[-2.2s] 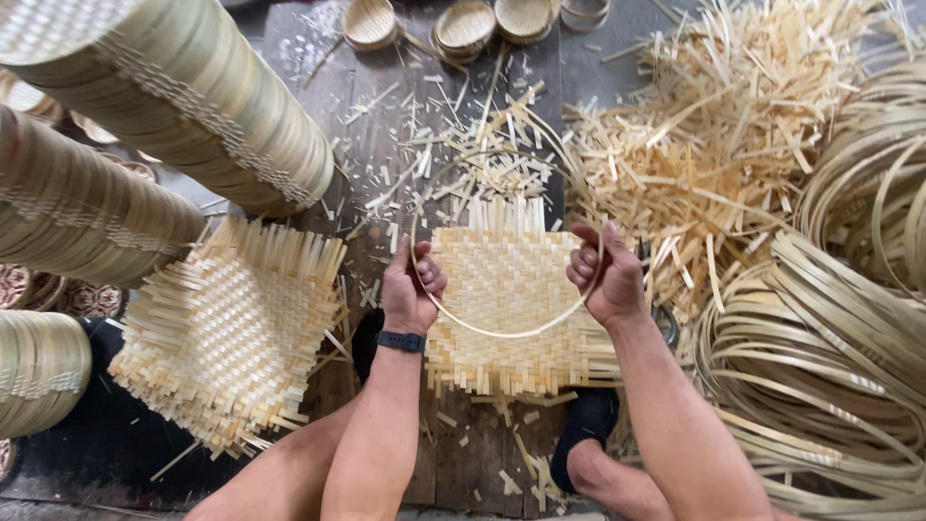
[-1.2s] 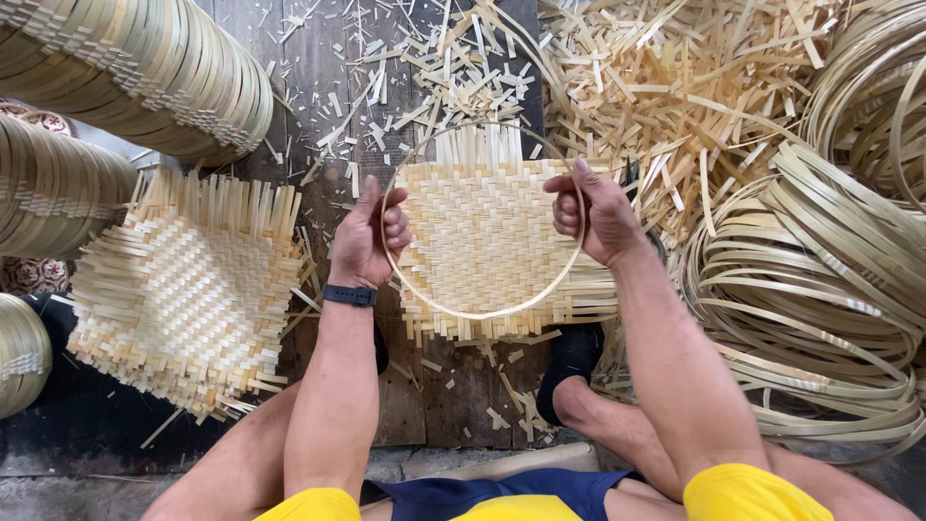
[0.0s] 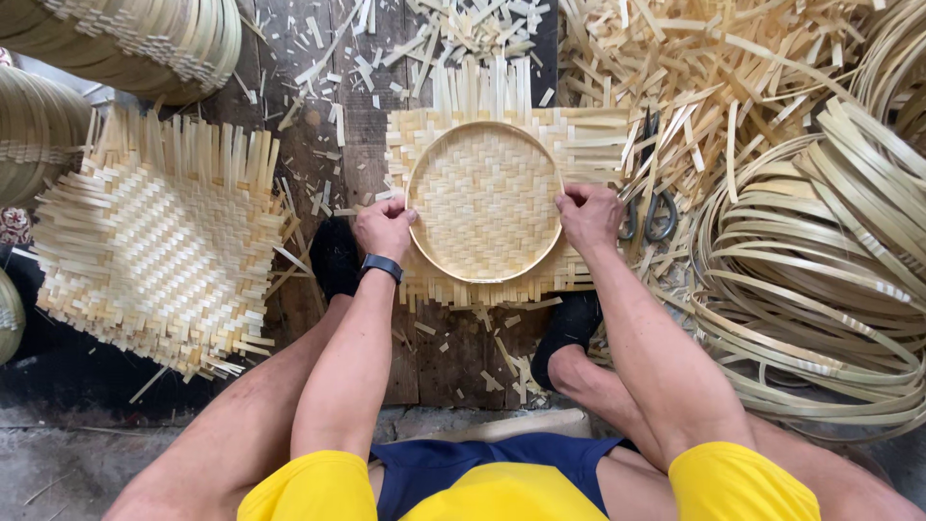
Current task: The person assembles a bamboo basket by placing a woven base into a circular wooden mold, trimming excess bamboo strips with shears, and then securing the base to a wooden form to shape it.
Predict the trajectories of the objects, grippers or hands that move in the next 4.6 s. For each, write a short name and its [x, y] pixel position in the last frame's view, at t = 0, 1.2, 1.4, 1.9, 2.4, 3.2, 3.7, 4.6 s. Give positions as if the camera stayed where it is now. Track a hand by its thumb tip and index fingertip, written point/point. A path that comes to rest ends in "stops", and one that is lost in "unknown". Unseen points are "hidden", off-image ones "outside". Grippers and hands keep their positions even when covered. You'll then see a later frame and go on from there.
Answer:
woven bamboo mat: [485, 201] [485, 201] [485, 201] [490, 162] [487, 164] [493, 151] [510, 116] [500, 146]
left hand: [412, 213]/[405, 201] [409, 217]/[403, 208] [409, 223]/[399, 215] [481, 127]/[482, 116] [477, 125]/[476, 120] [477, 129]/[481, 124] [489, 111]/[475, 134] [424, 146]/[414, 144]
right hand: [560, 198]/[565, 189] [558, 200]/[564, 191] [556, 204]/[564, 199] [474, 285]/[463, 220] [477, 288]/[462, 228] [473, 201]/[479, 184] [514, 121]/[515, 113] [434, 140]/[455, 144]

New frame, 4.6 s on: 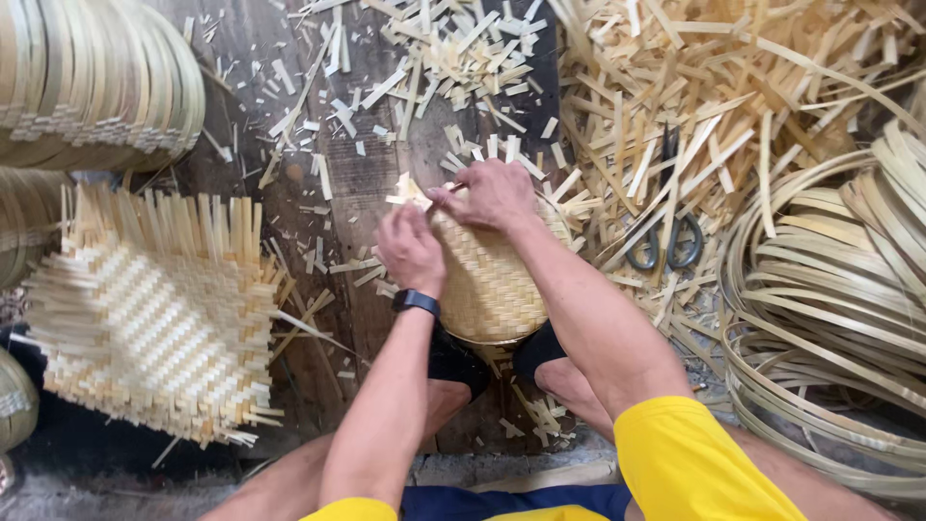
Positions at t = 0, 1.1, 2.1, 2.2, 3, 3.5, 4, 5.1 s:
thin bamboo hoop: [495, 260] [490, 241] [470, 252] [470, 249] [466, 261] [471, 255] [482, 248] [485, 258]
woven bamboo mat: [495, 256] [490, 241] [473, 250] [475, 248] [467, 262] [472, 260] [482, 253] [486, 261]
round wooden mold with block handle: hidden hidden [470, 249] [471, 246] [467, 260] [471, 255] [482, 247] [487, 256]
large metal shears: [667, 211] [667, 211] [632, 316] [647, 303] [566, 301] [602, 267] [589, 246] [576, 230]
left hand: [419, 204]/[410, 197] [476, 314]/[476, 308] [503, 289]/[478, 208] [490, 295]/[493, 215] [500, 291]/[451, 222] [514, 294]/[440, 222] [516, 279]/[458, 209] [505, 298]/[474, 212]
right hand: [429, 199]/[456, 192] [671, 264]/[671, 268] [611, 323]/[619, 338] [618, 315]/[618, 328] [551, 299]/[548, 305] [594, 281]/[623, 271] [581, 251]/[615, 241] [579, 243]/[618, 236]

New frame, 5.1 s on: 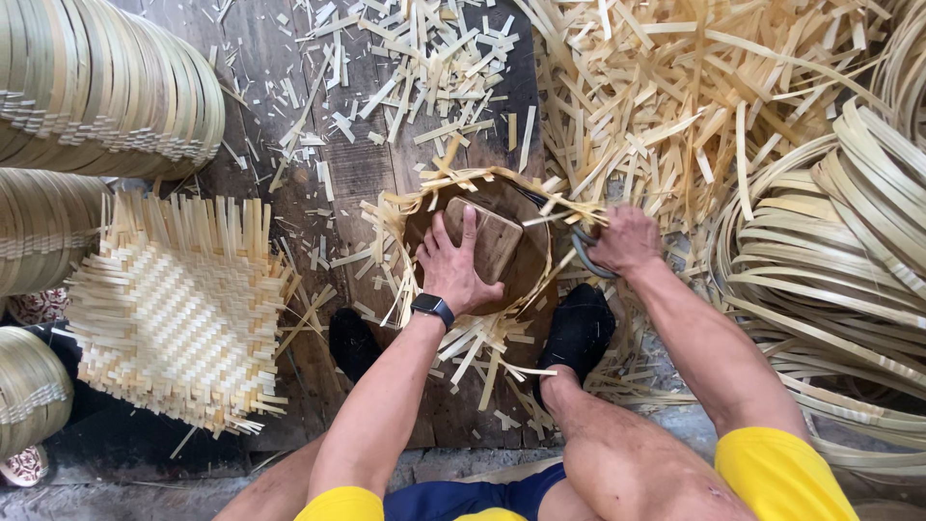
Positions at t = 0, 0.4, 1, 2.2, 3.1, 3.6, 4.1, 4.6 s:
thin bamboo hoop: [477, 247] [477, 251] [478, 254] [476, 261] stops
round wooden mold with block handle: [479, 246] [478, 248] [478, 252] [477, 260] [474, 260] stops
large metal shears: [570, 221] [568, 223] [587, 226] [590, 237] [575, 240] [557, 233] [559, 237] [566, 241]
left hand: [498, 287]/[464, 202] [492, 295]/[472, 208] [526, 269]/[471, 201] [515, 270]/[460, 209] [519, 281]/[469, 214] [510, 299]/[485, 221] stops
right hand: [574, 235]/[613, 227] [573, 233]/[612, 240] [587, 229]/[617, 224] [605, 222]/[607, 228] [590, 247]/[600, 215] [573, 247]/[599, 224] [578, 251]/[605, 241] [575, 255]/[604, 221]

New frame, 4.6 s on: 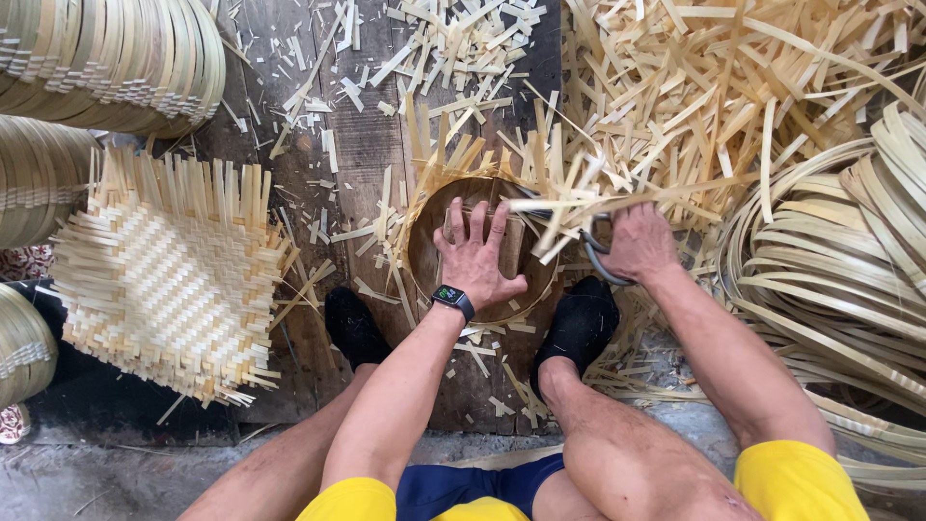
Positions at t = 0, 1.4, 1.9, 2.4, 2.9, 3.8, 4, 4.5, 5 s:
woven bamboo mat: [480, 239] [492, 239] [486, 248] [482, 253] [474, 252] [477, 262] [477, 260] [487, 256] [494, 256]
large metal shears: [582, 230] [573, 232] [580, 234] [578, 234] [582, 226] [686, 183] [645, 257] [612, 225] [638, 200]
left hand: [520, 286]/[503, 203] [542, 256]/[482, 202] [533, 282]/[496, 208] [515, 302]/[514, 225] [499, 306]/[515, 233] [490, 232]/[456, 188] [515, 269]/[443, 216] [503, 314]/[500, 216] [505, 202]/[480, 171]
right hand: [590, 245]/[623, 212] [586, 210]/[610, 227] [600, 221]/[622, 237] [583, 236]/[596, 227] [591, 219]/[601, 203] [664, 197]/[694, 222] [646, 275]/[686, 273] [613, 238]/[635, 238] [630, 235]/[670, 218]

